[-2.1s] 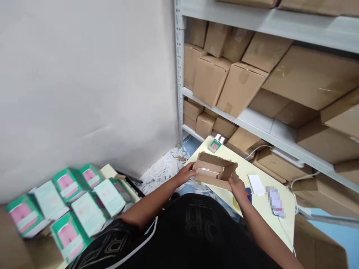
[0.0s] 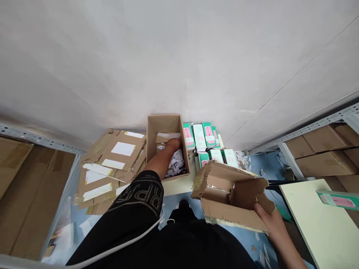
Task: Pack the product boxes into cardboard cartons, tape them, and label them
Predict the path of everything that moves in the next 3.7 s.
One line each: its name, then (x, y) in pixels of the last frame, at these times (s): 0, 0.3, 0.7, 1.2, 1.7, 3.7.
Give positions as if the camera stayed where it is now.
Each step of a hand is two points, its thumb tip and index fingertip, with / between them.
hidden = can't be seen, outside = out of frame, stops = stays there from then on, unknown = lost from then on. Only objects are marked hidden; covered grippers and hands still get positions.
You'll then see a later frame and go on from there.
small brown cardboard carton: (231, 197) (214, 199) (188, 196) (187, 194) (209, 201) (339, 228)
green and pink product box: (339, 200) (339, 200) (339, 200) (339, 200) (339, 200) (345, 184)
crumpled white packing paper: (176, 158) (171, 155) (171, 171) (178, 190) (208, 187) (347, 230)
right hand: (253, 201)/(252, 203) (235, 199)/(235, 202) (210, 195)/(209, 198) (205, 193)/(204, 194) (239, 207)/(238, 212) outside

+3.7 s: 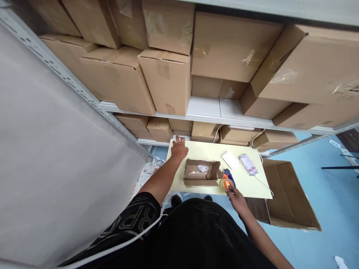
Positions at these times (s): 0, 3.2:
small brown cardboard carton: (201, 173) outside
green and pink product box: (179, 139) outside
right hand: (227, 189)/(226, 188) outside

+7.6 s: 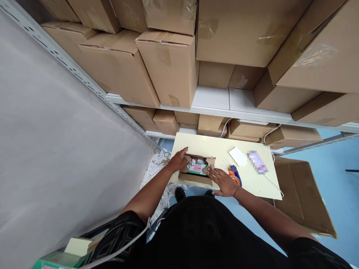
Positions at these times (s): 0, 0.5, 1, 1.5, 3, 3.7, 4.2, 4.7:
orange and blue tape dispenser: (234, 176) (234, 176) (232, 178) (214, 162) (197, 165) (221, 177) (227, 172) (229, 172)
left hand: (186, 158)/(188, 149) (186, 167)/(187, 163) (189, 169)/(192, 169) (189, 157)/(194, 164) (191, 177)/(188, 161) (192, 175)/(188, 160) (189, 177)/(181, 161) (187, 176)/(183, 162)
right hand: (211, 191)/(207, 174) (210, 170)/(211, 163) (235, 179)/(240, 179) (221, 167)/(220, 153) (210, 165)/(201, 156) (227, 177)/(222, 167) (230, 174)/(232, 173) (211, 175)/(213, 164)

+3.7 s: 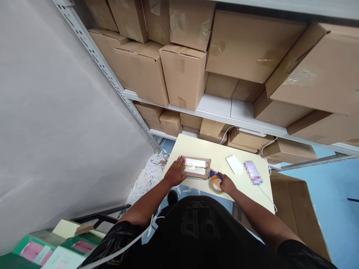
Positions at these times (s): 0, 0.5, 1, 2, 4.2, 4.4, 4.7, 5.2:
small brown cardboard carton: (196, 167) (194, 167) (195, 165) (196, 161) stops
orange and blue tape dispenser: (216, 181) (222, 177) (223, 176) (221, 175) (210, 173) (203, 189) (209, 179) (212, 177)
left hand: (188, 174)/(186, 159) (185, 174)/(180, 158) (183, 173)/(181, 160) (207, 165)/(204, 171) (192, 176)/(194, 162) (196, 174)/(196, 159) (196, 180)/(197, 165) (194, 145)/(193, 140)
right hand: (222, 181)/(218, 171) (225, 179)/(227, 179) (206, 177)/(210, 166) (226, 178)/(227, 174) (212, 179)/(213, 176) (207, 194)/(207, 189) (212, 185)/(212, 182) (216, 182)/(216, 177)

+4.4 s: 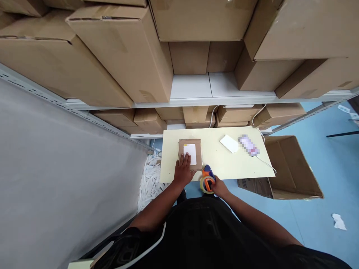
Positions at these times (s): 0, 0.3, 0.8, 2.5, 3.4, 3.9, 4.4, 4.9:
small brown cardboard carton: (190, 155) (191, 154) (190, 156) (192, 156) (191, 150) (192, 148) (191, 152) (192, 149)
orange and blue tape dispenser: (207, 180) (209, 168) (212, 165) (213, 159) (208, 155) (207, 182) (212, 162) (215, 182)
left hand: (195, 169)/(191, 155) (197, 175)/(194, 160) (184, 140)/(181, 135) (187, 165)/(179, 150) (191, 173)/(193, 155) (198, 162)/(193, 146) (192, 166)/(193, 151) (197, 161)/(192, 145)
right hand: (212, 183)/(211, 178) (214, 173)/(214, 169) (217, 168)/(216, 164) (218, 162)/(217, 159) (212, 161)/(211, 157) (209, 186)/(207, 181) (218, 166)/(216, 162) (221, 185)/(220, 180)

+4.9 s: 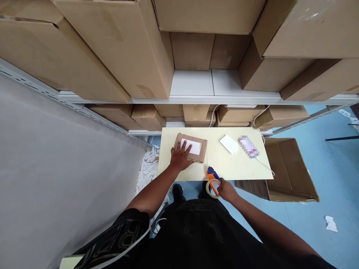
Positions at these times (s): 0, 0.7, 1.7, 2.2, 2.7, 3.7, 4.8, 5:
orange and blue tape dispenser: (213, 183) (212, 169) (216, 169) (215, 170) (213, 174) (232, 161) (229, 164) (229, 164)
right hand: (219, 185)/(217, 180) (218, 168)/(215, 166) (221, 168)/(215, 165) (220, 169)/(215, 164) (217, 175)/(212, 171) (217, 161)/(217, 152) (207, 153)/(206, 154) (207, 154)/(207, 155)

